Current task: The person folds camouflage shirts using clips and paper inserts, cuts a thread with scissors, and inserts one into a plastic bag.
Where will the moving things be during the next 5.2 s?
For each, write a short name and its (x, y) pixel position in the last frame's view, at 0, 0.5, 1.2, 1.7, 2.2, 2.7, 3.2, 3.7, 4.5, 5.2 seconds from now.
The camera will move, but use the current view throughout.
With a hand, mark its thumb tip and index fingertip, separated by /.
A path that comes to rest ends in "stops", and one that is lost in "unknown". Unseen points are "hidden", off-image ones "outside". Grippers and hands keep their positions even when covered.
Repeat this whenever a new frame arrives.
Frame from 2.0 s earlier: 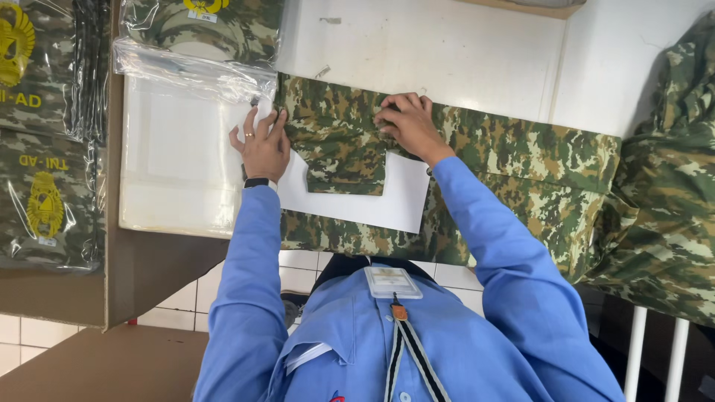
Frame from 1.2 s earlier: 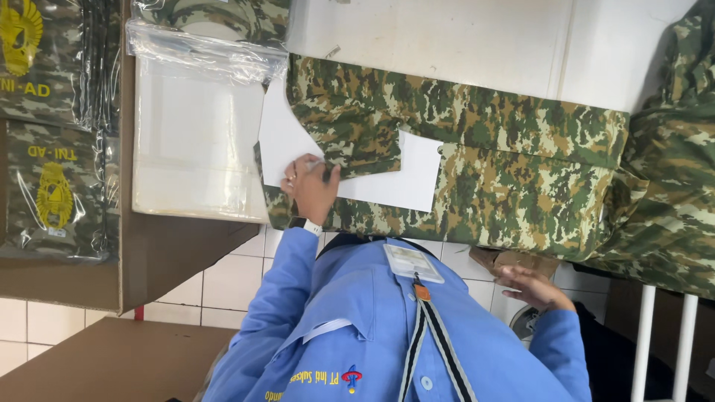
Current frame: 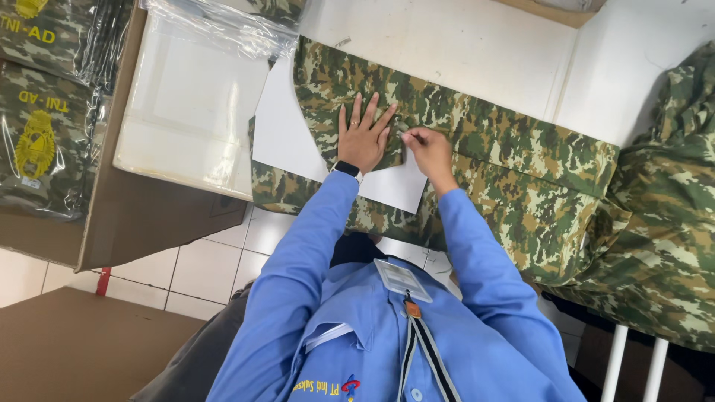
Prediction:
camouflage shirt: (441, 168) (448, 166) (440, 172) (433, 164) (445, 163) (445, 170) (457, 155) (446, 151) (420, 153) (419, 150)
clear plastic clip: (403, 133) (415, 119) (402, 131) (406, 130) hidden hidden hidden hidden hidden hidden
left hand: (387, 128)/(397, 106) (393, 129)/(412, 112) (395, 130)/(406, 109) (398, 129)/(409, 113) (367, 178)/(369, 153) (311, 216)/(292, 226) (312, 116)/(321, 128) (323, 72)/(321, 54) (285, 130)/(274, 131) (302, 113)/(302, 106)
right hand: (404, 137)/(404, 136) (422, 118)/(420, 122) (400, 132)/(399, 139) (408, 130)/(401, 141) (494, 294)/(489, 296) (533, 281)/(542, 283) (628, 228)/(622, 221) (538, 179)/(556, 164) (362, 80)/(366, 62) (306, 104)/(310, 101)

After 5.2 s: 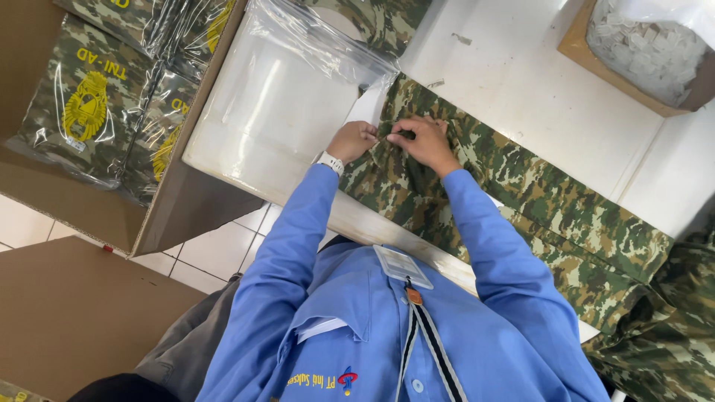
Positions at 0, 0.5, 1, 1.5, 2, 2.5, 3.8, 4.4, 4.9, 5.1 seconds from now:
camouflage shirt: (492, 208) (497, 203) (503, 203) (512, 205) (512, 202) (494, 197) (494, 203) (513, 215) (499, 208) (503, 210)
left hand: (379, 141)/(376, 132) (376, 149)/(368, 134) (376, 148)/(366, 136) (378, 146)/(367, 140) (383, 146)/(370, 137) (377, 148)/(367, 140) (370, 146)/(364, 138) (379, 149)/(387, 136) (490, 190)/(501, 190) (493, 204)/(495, 195)
right hand: (391, 139)/(394, 136) (423, 155)/(423, 139) (426, 154)/(425, 123) (620, 39)/(610, 52) (641, 28)/(634, 30) (393, 142)/(388, 136) (386, 158)/(381, 146) (528, 223)/(544, 201) (645, 279)/(644, 255) (633, 286)/(643, 262)

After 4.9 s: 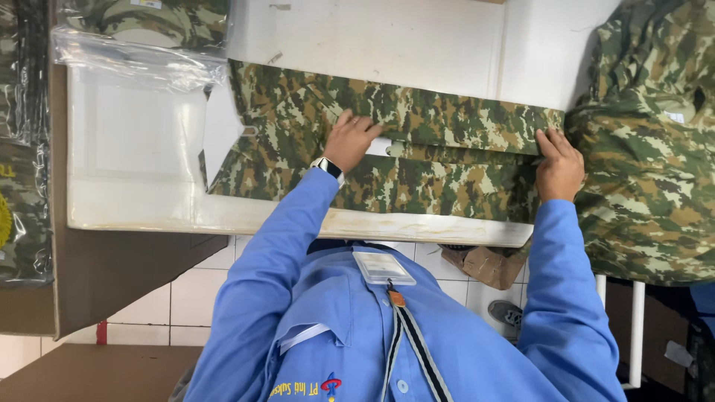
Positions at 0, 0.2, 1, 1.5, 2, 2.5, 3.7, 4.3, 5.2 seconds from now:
camouflage shirt: (391, 147) (392, 147) (324, 136) (314, 144) (351, 166) (350, 163) (362, 120) (357, 125) (357, 125)
white paper insert: (221, 128) (221, 128) (221, 128) (235, 96) (342, 78) (336, 74) (356, 218) stops
left hand: (370, 134)/(379, 129) (374, 145)/(374, 136) (285, 173)/(294, 155) (241, 163)/(226, 167) (286, 105)/(278, 96) (276, 92)/(269, 97) (287, 207)/(299, 204) (282, 212)/(297, 207) (281, 209)/(291, 204)
right hand: (552, 157)/(538, 134) (544, 168)/(540, 141) (315, 101)/(317, 86) (338, 117)/(350, 93) (385, 107)/(400, 100) (383, 85)/(402, 82) (418, 209)/(403, 204) outside outside

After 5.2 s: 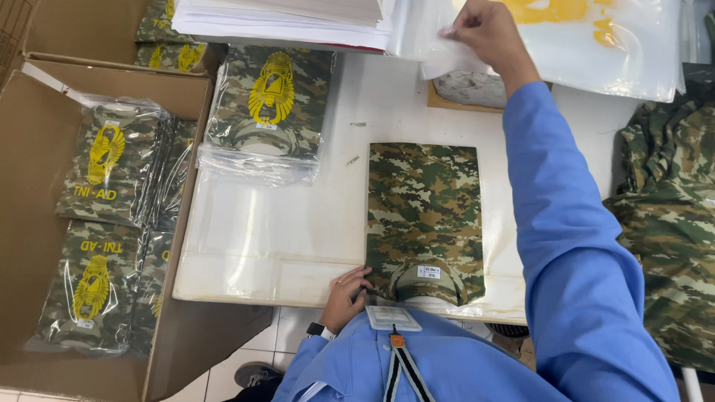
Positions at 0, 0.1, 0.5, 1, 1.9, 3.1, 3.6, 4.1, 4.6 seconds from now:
clear plastic bag with yellow emblem: (542, 28) (544, 32) (459, 140) (408, 205) (412, 221) (428, 211) (326, 97) (409, 108) (425, 116)
left hand: (362, 294)/(371, 289) (363, 292)/(372, 288) (363, 209)/(398, 226) (346, 247)/(344, 243) (374, 244)/(380, 253) (357, 262)/(357, 247) (263, 109)/(269, 83) (369, 151)/(368, 126) (375, 153)/(366, 137)
right hand: (441, 31)/(456, 35) outside (408, 215)/(417, 217) (424, 277)/(434, 283) (373, 259)/(376, 254) (476, 269)/(476, 269) (397, 89)/(405, 91) (475, 145)/(476, 145) (481, 163)/(478, 163)

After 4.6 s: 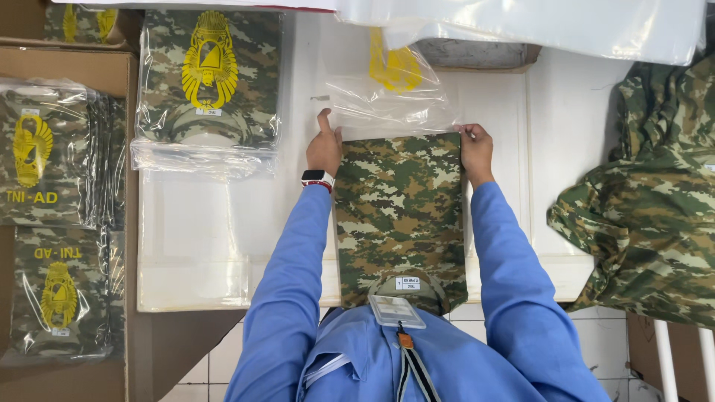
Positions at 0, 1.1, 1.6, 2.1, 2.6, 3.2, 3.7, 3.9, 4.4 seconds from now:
camouflage shirt: (400, 221) (401, 219) (398, 219) (398, 215) (393, 213) (398, 216) (398, 216) (398, 216) (392, 178)
clear plastic bag with yellow emblem: (393, 80) (399, 87) (393, 82) (388, 85) (381, 92) (384, 92) (393, 188) (399, 216) (389, 185)
left hand: (339, 129)/(326, 110) (336, 134)/(327, 123) (335, 133)/(326, 126) (335, 151)/(331, 147) (325, 167)/(324, 159) (326, 163)/(319, 169) (330, 269)/(325, 272) (334, 293)/(327, 296) (362, 296)/(317, 251)
right hand: (460, 129)/(457, 129) (450, 167)/(448, 166) (332, 204)/(329, 200) (346, 178)/(350, 183) (416, 160)/(460, 136) (451, 161)/(456, 166) (457, 284)/(461, 281) (461, 319)/(468, 318) (460, 292)/(459, 271)

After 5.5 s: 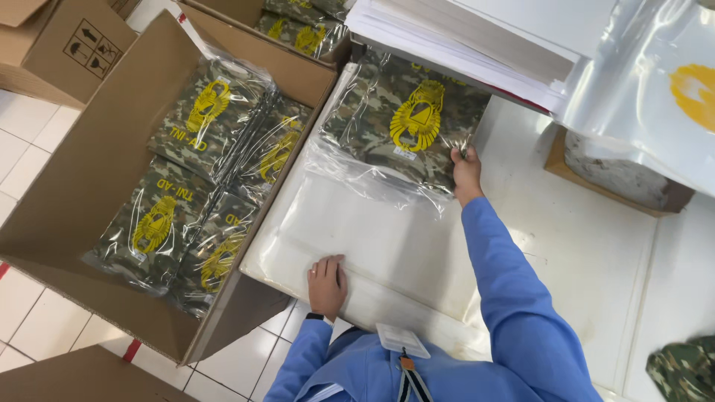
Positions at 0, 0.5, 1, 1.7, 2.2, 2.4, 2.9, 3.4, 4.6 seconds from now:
camouflage shirt: (409, 121) (394, 110) (382, 108) stops
clear plastic bag with yellow emblem: (411, 125) (392, 114) (379, 115) stops
camouflage shirt: (687, 374) (687, 374) (687, 374) outside outside outside (595, 401) (540, 379) (710, 338)
left hand: (339, 269)/(343, 256) (338, 267)/(344, 257) (354, 267)/(366, 250) (549, 380)/(563, 377) outside outside (504, 319)/(502, 308) (423, 320)/(420, 311) unknown
right hand: (453, 143)/(466, 140) (428, 130)/(446, 128) (459, 224)/(466, 201) outside outside outside (632, 395)/(634, 372) (601, 353)/(607, 348) outside

